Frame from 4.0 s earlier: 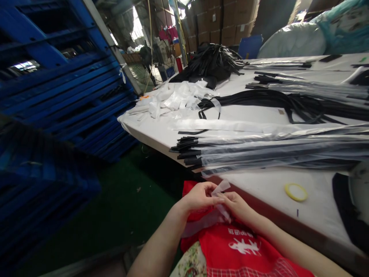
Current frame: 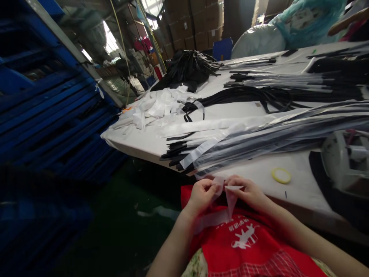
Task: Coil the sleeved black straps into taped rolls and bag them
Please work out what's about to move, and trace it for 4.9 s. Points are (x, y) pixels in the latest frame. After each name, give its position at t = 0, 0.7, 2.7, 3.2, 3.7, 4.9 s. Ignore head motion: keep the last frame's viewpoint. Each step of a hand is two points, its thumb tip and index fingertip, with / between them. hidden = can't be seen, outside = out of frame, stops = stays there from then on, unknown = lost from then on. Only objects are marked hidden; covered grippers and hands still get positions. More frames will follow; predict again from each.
translucent plastic sleeve: (222, 215) (215, 204) hidden hidden (216, 154) (230, 205)
pair of black straps: (248, 98) (248, 98) (248, 98) (237, 100) (259, 93) (243, 120)
left hand: (219, 183)/(220, 191) (217, 181)/(208, 172) unknown
right hand: (227, 188)/(229, 193) (221, 190)/(222, 196) (215, 106)/(216, 104) (212, 107)/(213, 105) (233, 99)/(236, 101) (221, 169)/(225, 177)

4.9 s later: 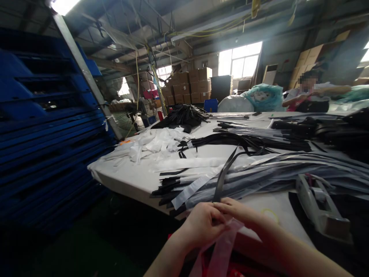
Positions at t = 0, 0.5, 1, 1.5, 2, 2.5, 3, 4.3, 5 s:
translucent plastic sleeve: (224, 248) (212, 274) (202, 272) (186, 269) (184, 272) (183, 271) (187, 266) (193, 257) (198, 248)
pair of black straps: (229, 162) (227, 176) (226, 178) (243, 178) (242, 178) (241, 179) (217, 178) stops
left hand: (228, 226)/(231, 229) (218, 257)/(223, 262) (207, 254)/(209, 259) (191, 246)/(192, 249) (191, 247)/(191, 249) (191, 247)/(192, 249) (195, 235)/(196, 240) (203, 230)/(201, 229) (202, 226)/(207, 238)
right hand: (213, 206)/(217, 217) (205, 214)/(207, 225) (210, 211)/(209, 210) (224, 190)/(222, 191) (224, 192)/(221, 194) (222, 197)/(220, 199) (206, 208)/(210, 231) (204, 215)/(204, 226) (206, 188)/(203, 198)

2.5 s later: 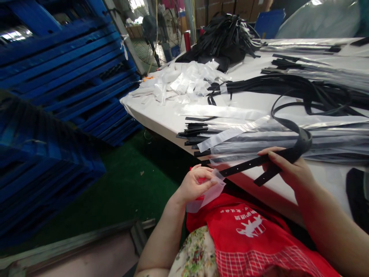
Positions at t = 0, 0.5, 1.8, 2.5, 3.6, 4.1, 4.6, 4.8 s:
translucent plastic sleeve: (208, 196) (210, 194) (217, 190) (223, 186) hidden hidden (218, 179) (218, 186)
pair of black straps: (304, 138) (262, 130) (265, 130) (265, 130) hidden (246, 142) (236, 157) (232, 168)
left hand: (217, 184)/(217, 185) (222, 176)/(220, 179) (231, 175)/(227, 173) (232, 172)/(231, 181) unknown
right hand: (268, 153)/(261, 154) (239, 158)/(236, 177) (234, 164)/(229, 171) (246, 139)/(237, 149) unknown

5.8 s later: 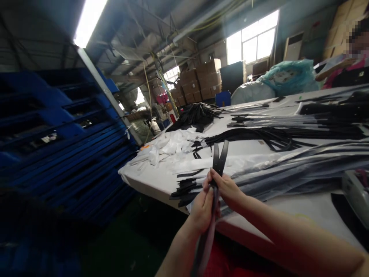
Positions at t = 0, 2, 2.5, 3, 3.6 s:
translucent plastic sleeve: (208, 239) hidden (297, 237) (299, 143) (311, 161)
pair of black straps: (209, 227) hidden (297, 237) (299, 143) (311, 161)

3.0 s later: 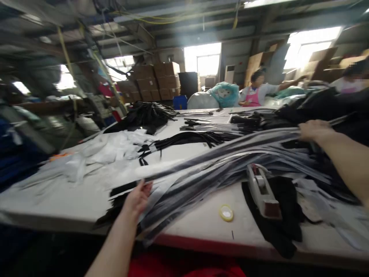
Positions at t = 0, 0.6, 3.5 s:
translucent plastic sleeve: (222, 150) (230, 163) hidden
pair of black straps: (222, 150) (230, 163) hidden
translucent plastic sleeve: (152, 200) (152, 200) outside
left hand: (148, 187)/(149, 187) (167, 201)/(165, 207) outside
right hand: (286, 120)/(301, 129) (249, 217)/(247, 213) (168, 268)/(168, 268)

